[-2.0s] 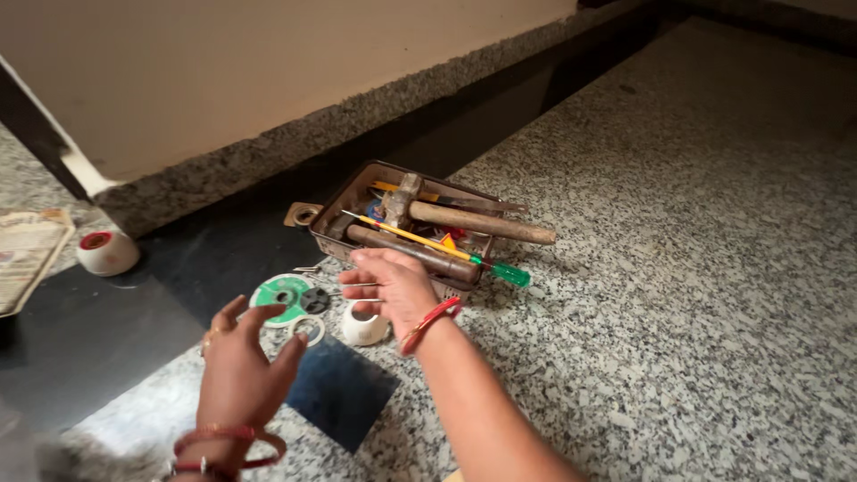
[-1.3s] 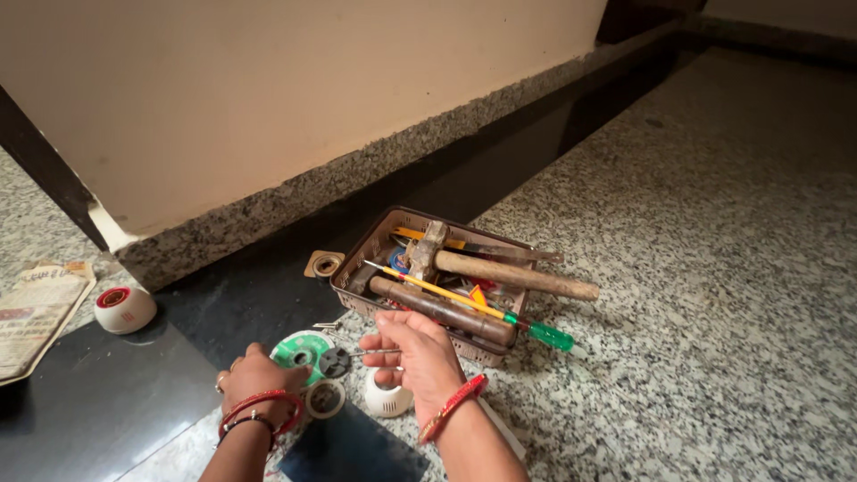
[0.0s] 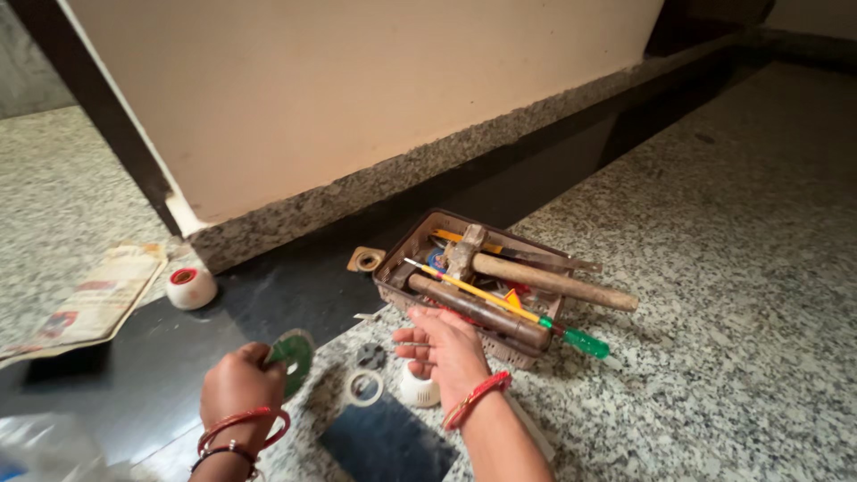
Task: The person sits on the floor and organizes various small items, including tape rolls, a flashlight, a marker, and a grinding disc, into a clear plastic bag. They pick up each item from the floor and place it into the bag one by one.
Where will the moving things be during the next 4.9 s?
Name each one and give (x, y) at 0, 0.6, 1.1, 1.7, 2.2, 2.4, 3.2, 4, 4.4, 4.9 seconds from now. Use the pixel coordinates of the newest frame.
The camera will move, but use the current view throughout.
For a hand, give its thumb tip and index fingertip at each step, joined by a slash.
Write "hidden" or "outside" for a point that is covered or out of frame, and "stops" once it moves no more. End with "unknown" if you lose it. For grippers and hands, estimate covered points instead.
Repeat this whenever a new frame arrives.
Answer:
green grinding disc: (289, 366) outside outside outside outside outside outside outside outside outside
left hand: (280, 364)/(269, 352) outside outside outside outside outside outside outside outside outside
right hand: (415, 310)/(413, 316) outside outside outside outside outside outside outside outside outside

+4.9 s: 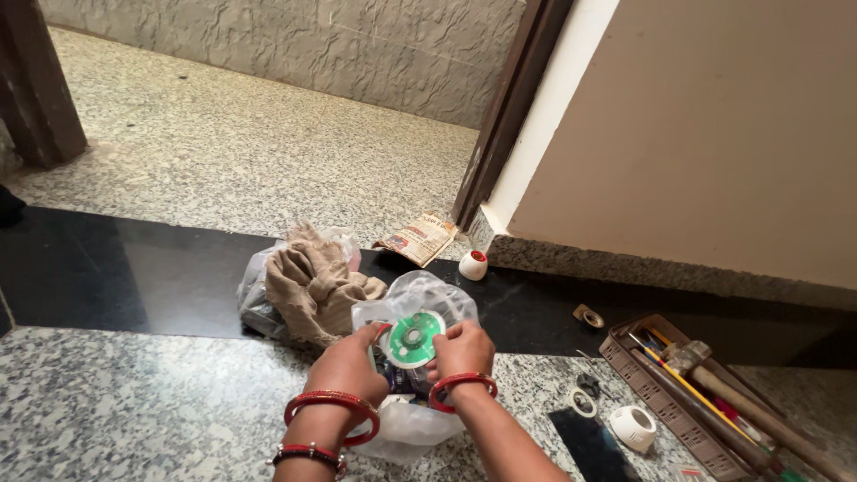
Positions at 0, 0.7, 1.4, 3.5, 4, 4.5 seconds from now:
green grinding disc: (414, 339) (403, 358) (407, 373) stops
left hand: (370, 378)/(379, 324) (374, 378)/(383, 327) (377, 330)/(350, 305) unknown
right hand: (441, 333)/(446, 338) (417, 350)/(428, 351) (457, 362)/(454, 360) (643, 385)/(630, 382) (651, 379)/(640, 377) (623, 390)/(611, 388)

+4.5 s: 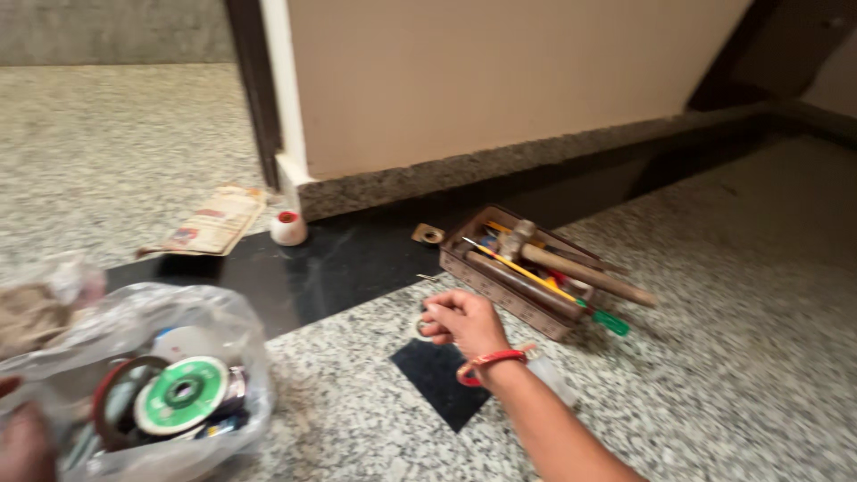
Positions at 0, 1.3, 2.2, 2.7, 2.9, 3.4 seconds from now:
dark blue rectangular sheet: (439, 380) (439, 380) (446, 377) (390, 405) (380, 405) (379, 425)
right hand: (434, 304)/(428, 305) (478, 280)/(470, 278) (472, 336)/(476, 322) (464, 343)/(470, 301) (467, 341)/(466, 302) (421, 358)/(427, 347)

